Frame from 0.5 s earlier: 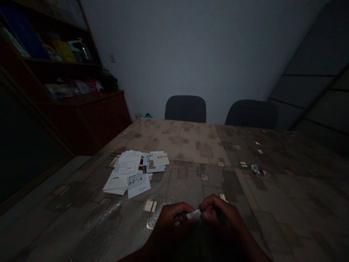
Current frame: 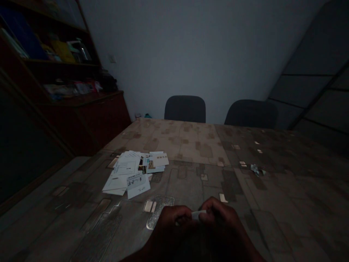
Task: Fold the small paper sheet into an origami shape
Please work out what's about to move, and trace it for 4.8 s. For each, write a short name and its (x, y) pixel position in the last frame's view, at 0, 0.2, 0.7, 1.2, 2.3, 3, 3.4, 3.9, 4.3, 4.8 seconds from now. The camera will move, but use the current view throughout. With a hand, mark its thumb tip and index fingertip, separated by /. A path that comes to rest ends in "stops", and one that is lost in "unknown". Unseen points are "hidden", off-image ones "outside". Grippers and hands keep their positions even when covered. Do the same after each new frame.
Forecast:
small folded white paper: (197, 215) (198, 213) (196, 206) (194, 207) (198, 221) (200, 210) (198, 206) (195, 208) (198, 216) (199, 208)
left hand: (195, 220)/(190, 231) (195, 220)/(188, 230) (195, 212)/(189, 219) (191, 212)/(189, 222) (191, 215)/(189, 223) (193, 209)/(189, 216) (190, 206)/(185, 214) (192, 207)/(184, 214) (195, 215)/(188, 220) (195, 207)/(188, 215)
right hand: (202, 213)/(205, 219) (204, 210)/(208, 219) (200, 214)/(204, 221) (209, 205)/(210, 211) (204, 210)/(207, 217) (197, 216)/(202, 222) (198, 213)/(202, 219) (205, 215)/(203, 206) (206, 214)/(203, 207) (200, 215)/(201, 192)

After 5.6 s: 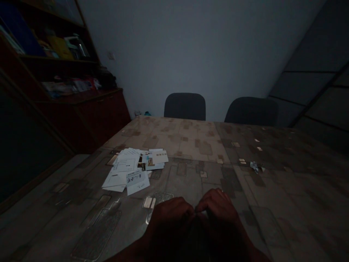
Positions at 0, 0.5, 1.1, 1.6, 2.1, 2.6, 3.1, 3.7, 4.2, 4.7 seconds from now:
small folded white paper: (200, 213) (197, 214) (200, 216) (196, 215) (199, 216) (203, 217) (204, 219) (204, 217) (204, 217) (204, 221)
left hand: (192, 213)/(189, 223) (187, 214)/(184, 224) (183, 222)/(186, 229) (188, 220)/(184, 228) (190, 240)/(190, 240) (193, 212)/(192, 218) (200, 225)/(195, 236) (204, 228)/(198, 237) (202, 222)/(195, 233) (197, 225)/(195, 232)
right hand: (198, 210)/(199, 213) (199, 210)/(197, 209) (202, 204)/(200, 206) (200, 213)/(202, 212) (196, 212)/(199, 211) (211, 207)/(212, 216) (220, 231)/(214, 232) (219, 228)/(208, 225) (217, 225)/(208, 227) (216, 228)/(211, 231)

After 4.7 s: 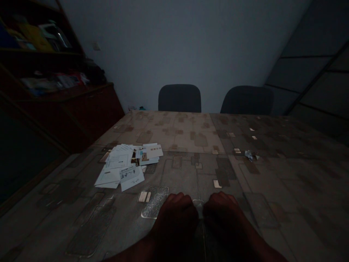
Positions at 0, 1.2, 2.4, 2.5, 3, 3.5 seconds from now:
left hand: (193, 214)/(192, 221) (188, 214)/(191, 217) (190, 232)/(198, 224) (191, 234)/(198, 224) (197, 238)/(197, 226) (195, 239)/(198, 226)
right hand: (212, 216)/(207, 219) (210, 214)/(210, 219) (210, 216)/(208, 218) (210, 216)/(208, 218) (219, 223)/(221, 233) (213, 232)/(204, 222)

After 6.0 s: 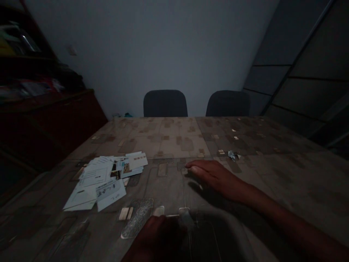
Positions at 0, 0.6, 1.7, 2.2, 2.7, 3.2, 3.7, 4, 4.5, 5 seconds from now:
small folded white paper: (187, 220) (183, 217) (183, 218) (181, 221) (181, 213) (183, 215) stops
left hand: (178, 234)/(180, 239) (176, 229)/(173, 237) unknown
right hand: (191, 167)/(189, 178) (197, 223)/(184, 224) (192, 216)/(193, 228) (186, 219)/(195, 229) (189, 217)/(186, 213) (189, 217)/(187, 215) (188, 217)/(188, 219) stops

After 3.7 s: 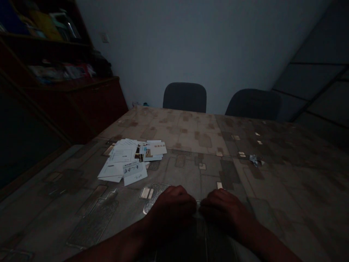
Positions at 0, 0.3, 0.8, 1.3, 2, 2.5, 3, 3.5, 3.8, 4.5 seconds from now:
left hand: (191, 217)/(191, 214) (189, 210)/(188, 216) (191, 209)/(189, 218) (190, 210)/(191, 216) (186, 216)/(194, 218) (183, 220)/(194, 217) (186, 220)/(196, 220) (189, 220)/(197, 220) (190, 220)/(196, 215) (192, 218)/(194, 205)

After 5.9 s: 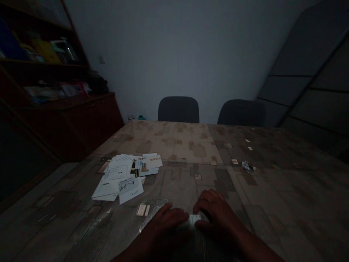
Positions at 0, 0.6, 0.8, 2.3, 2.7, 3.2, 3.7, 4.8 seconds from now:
left hand: (183, 233)/(187, 219) (186, 227)/(187, 219) (185, 221)/(183, 227) (181, 215)/(182, 222) (185, 228)/(192, 219) (182, 217)/(187, 220) (182, 224)/(180, 232) (185, 225)/(184, 235)
right hand: (200, 223)/(194, 214) (196, 221)/(197, 219) (194, 220)/(194, 218) (196, 219)/(197, 222) (203, 224)/(201, 225) (207, 225)/(207, 228) (206, 220)/(196, 209) (199, 220)/(199, 226)

